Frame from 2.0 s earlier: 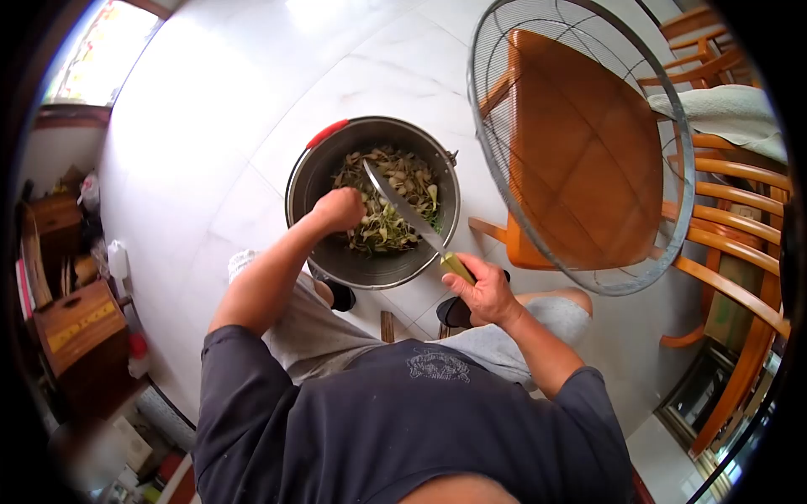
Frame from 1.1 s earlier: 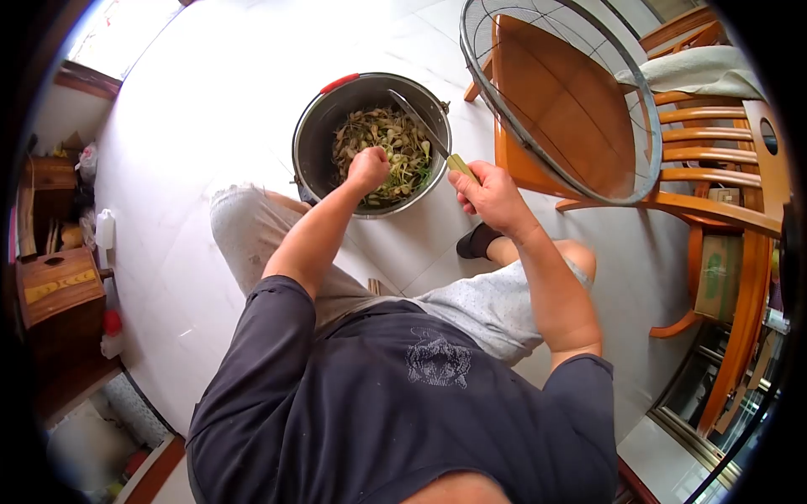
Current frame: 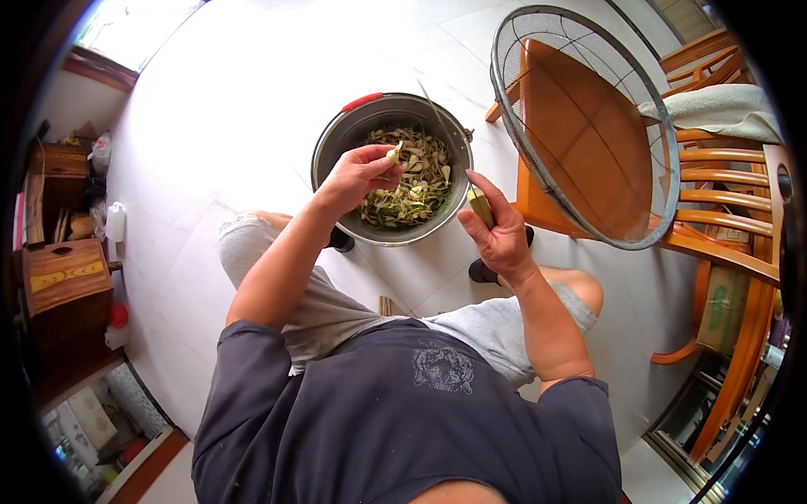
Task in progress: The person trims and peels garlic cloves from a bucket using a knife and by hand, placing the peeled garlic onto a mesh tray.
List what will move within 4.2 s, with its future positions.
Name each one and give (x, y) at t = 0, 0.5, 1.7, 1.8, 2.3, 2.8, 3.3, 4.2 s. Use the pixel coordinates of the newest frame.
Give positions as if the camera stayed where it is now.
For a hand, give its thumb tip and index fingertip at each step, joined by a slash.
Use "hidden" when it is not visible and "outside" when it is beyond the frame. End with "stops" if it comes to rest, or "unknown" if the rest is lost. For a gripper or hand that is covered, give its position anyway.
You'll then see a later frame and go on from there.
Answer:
cleaver with yellow-green handle: (454, 151) (418, 190) (460, 217) (461, 216) (459, 218) (488, 226) (485, 202) (447, 197)
pale green garlic clove: (395, 154) (410, 171) hidden hidden hidden (468, 230) (449, 197) hidden
left hand: (393, 154)/(400, 155) (402, 171)/(410, 170) (454, 193)/(462, 198) (455, 195)/(463, 199) (454, 199)/(463, 204) (470, 227)/(475, 231) (455, 197)/(460, 192) (436, 185)/(445, 182)
right hand: (460, 215)/(468, 180) (454, 223)/(453, 202) (493, 249)/(494, 225) (493, 248)/(495, 224) (491, 252)/(492, 227) (501, 268)/(507, 249) (499, 245)/(505, 230) (480, 234)/(482, 211)

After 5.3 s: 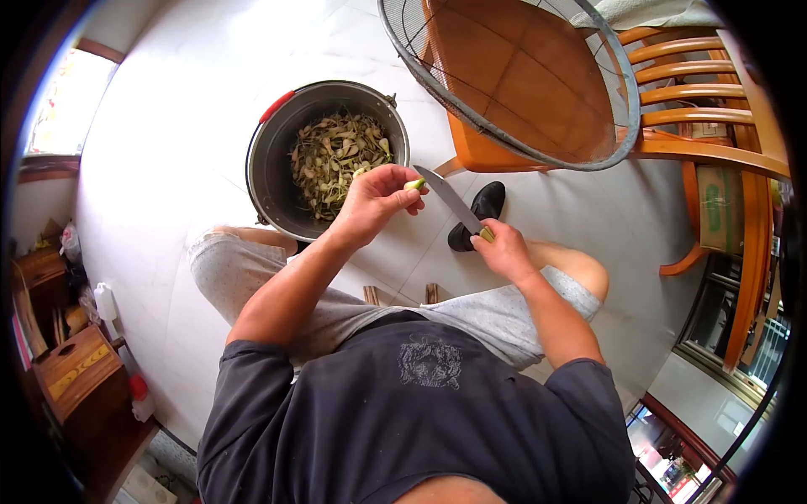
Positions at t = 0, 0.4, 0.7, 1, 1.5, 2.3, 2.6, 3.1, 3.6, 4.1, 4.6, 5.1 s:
cleaver with yellow-green handle: (454, 203) (433, 204) (422, 226) (415, 216) (397, 206) (403, 171) (402, 176) (408, 193) (410, 196) (416, 201) (448, 182) (422, 179)
pale green garlic clove: (415, 185) (444, 105) (492, 108) (511, 91) stops
small white garlic clove: hidden hidden hidden hidden hidden (334, 156) (363, 166) (397, 172) (397, 174) (397, 177) (397, 179) (391, 173)
left hand: (416, 189)/(420, 180) (457, 116)/(462, 107) (505, 89)/(502, 83) (342, 87)/(344, 97) (355, 143)/(344, 141) (329, 153)/(333, 149) (369, 173)/(365, 169) (394, 180)/(392, 178) (395, 193)/(398, 184) (408, 199)/(408, 190) (402, 182)/(400, 172) (392, 176)/(386, 173)
right hand: (475, 238)/(478, 226) (461, 229)/(460, 218) (447, 240)/(443, 230) (449, 237)/(446, 226) (433, 224)/(430, 212) (428, 208)/(433, 191) (436, 208)/(435, 190) (453, 217)/(450, 195) (458, 222)/(451, 198) (465, 226)/(460, 205) (475, 216)/(475, 202) (452, 219)/(452, 201)

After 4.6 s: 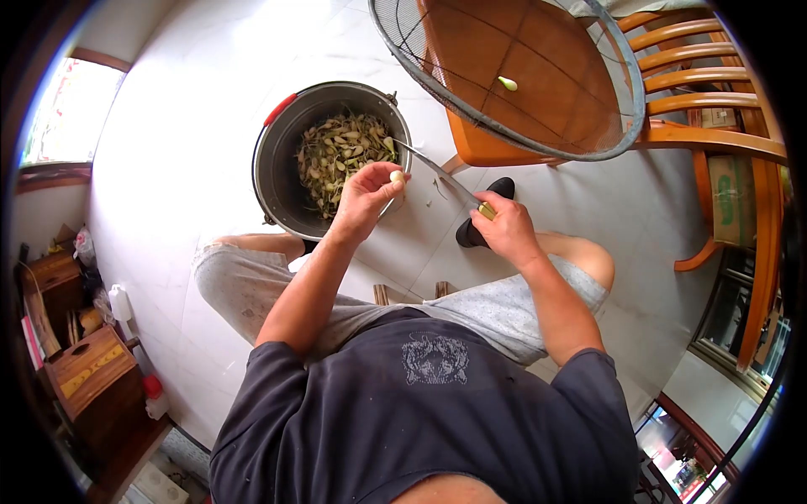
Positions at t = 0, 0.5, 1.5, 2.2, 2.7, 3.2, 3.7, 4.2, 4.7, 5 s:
cleaver with yellow-green handle: (448, 178) (420, 176) (422, 182) (439, 185) (453, 188) (438, 176) (421, 175) (429, 185) (429, 208) (432, 195)
small white garlic clove: (396, 176) (391, 171) hidden (416, 182) (406, 161) (415, 205) (418, 224) (405, 194) (505, 101) (512, 24)
left hand: (401, 180)/(399, 169) (392, 174)/(386, 172) (410, 178)/(413, 179) (412, 182)/(414, 180) (393, 159)/(413, 154) (416, 212)/(418, 206) (414, 230)/(417, 223) (398, 198)/(413, 191) (527, 87)/(519, 70) (335, 126)/(336, 128)
right hand: (477, 212)/(476, 197) (452, 215)/(452, 197) (462, 213)/(460, 197) (471, 223)/(469, 208) (478, 220)/(479, 206) (446, 224)/(449, 219) (434, 229)/(437, 219) (462, 219)/(464, 208) (458, 234)/(460, 222) (462, 227)/(470, 217)

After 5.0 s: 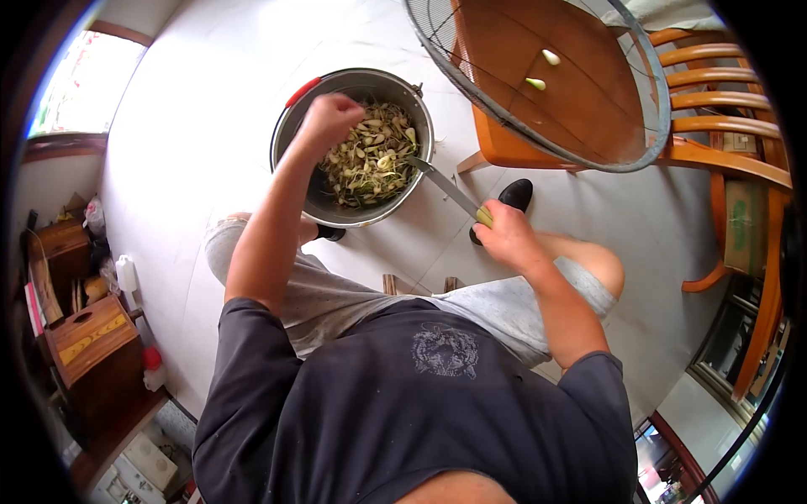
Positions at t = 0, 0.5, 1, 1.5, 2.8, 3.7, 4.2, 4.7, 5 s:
cleaver with yellow-green handle: (451, 190) (442, 175) (445, 166) (398, 177) (416, 192) (455, 162) (423, 182) (420, 196) (422, 200)
plump yellowish garlic clove: hidden hidden (353, 130) hidden hidden (410, 165) (416, 170) (421, 175) (425, 178)
left hand: (359, 113)/(360, 115) (369, 144)/(360, 139) (348, 129)/(357, 129) (389, 172)/(396, 160) (403, 176)/(416, 172) (404, 169)/(412, 157) (408, 174)/(414, 171) (407, 177)/(417, 175) (410, 181)/(414, 180)
right hand: (479, 225)/(488, 216) (468, 210)/(479, 203) (467, 204)/(478, 195) (452, 201)/(446, 184) (465, 212)/(460, 193) (482, 204)/(485, 191) (467, 212)/(463, 194) (465, 216)/(460, 197) (466, 219)/(463, 199)

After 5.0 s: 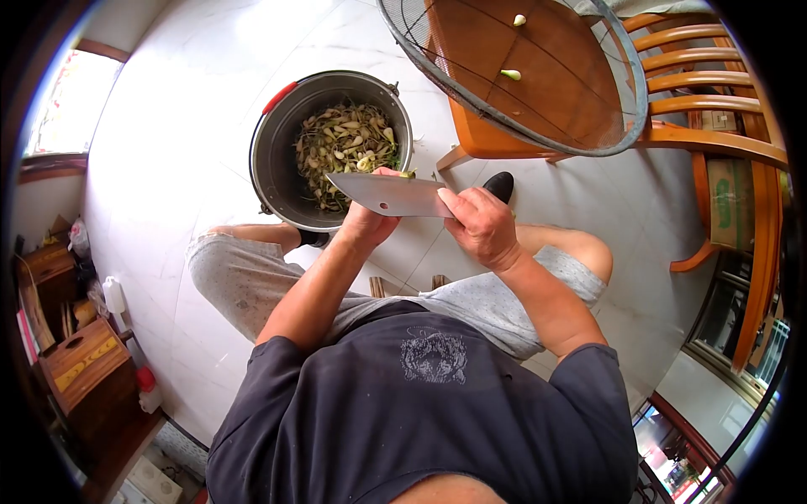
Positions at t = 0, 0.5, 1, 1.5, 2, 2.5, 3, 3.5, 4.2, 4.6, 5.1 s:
cleaver with yellow-green handle: (403, 197) (465, 175) (437, 204) (428, 208) (431, 204) (417, 200) (422, 189) (428, 158) (420, 169) (427, 171) (464, 193)
plump yellowish garlic clove: (405, 175) (418, 182) (443, 140) (507, 123) (554, 114) stops
long white garlic clove: hidden hidden hidden hidden hidden hidden (329, 114) (346, 146) (391, 163) (401, 165) (411, 166)
left hand: (390, 178)/(394, 178) (411, 186)/(415, 172) (439, 139)/(447, 134) (509, 79)/(507, 67) (338, 119)/(337, 118) (355, 136)/(355, 125) (336, 117)/(337, 118) (345, 147)/(347, 140) (396, 164)/(389, 159) (407, 168)/(399, 161) (418, 173)/(413, 159)
right hand: (449, 213)/(445, 192) (487, 205)/(487, 195) (466, 223)/(462, 211) (459, 226)/(453, 214) (463, 223)/(458, 214) (452, 219)/(447, 208) (454, 214)/(450, 200) (450, 197)/(449, 179) (448, 202)/(445, 186) (458, 204)/(456, 187) (486, 221)/(488, 217)

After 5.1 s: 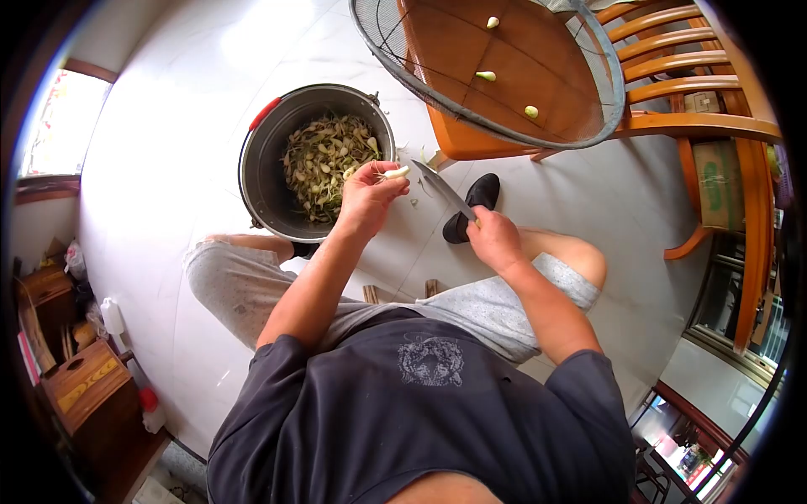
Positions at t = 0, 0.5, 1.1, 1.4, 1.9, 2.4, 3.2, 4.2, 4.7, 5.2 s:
cleaver with yellow-green handle: (449, 195) (413, 172) (393, 190) (396, 189) (424, 181) (434, 186) (421, 191) (417, 179) (396, 166) (381, 185)
long white garlic clove: (396, 173) (384, 176) (389, 181) (392, 183) (397, 187) (407, 177) (539, 91) stops
garlic clove with roots: hidden hidden hidden hidden hidden hidden hidden (339, 146) (348, 173) (382, 175)
left hand: (402, 179)/(397, 166) (386, 181)/(390, 166) (388, 186)/(390, 170) (390, 187)/(392, 173) (391, 190)/(398, 185) (405, 180)/(418, 163) (336, 122)/(335, 127) (343, 146)/(344, 144) (343, 172)/(346, 168) (376, 181)/(383, 176)
right hand: (472, 222)/(474, 218) (446, 205)/(441, 190) (441, 210)/(433, 190) (443, 210)/(435, 190) (459, 205)/(455, 193) (458, 208)/(455, 201) (451, 216)/(450, 204) (448, 205)/(446, 195) (430, 201)/(426, 185) (431, 204)/(422, 186)

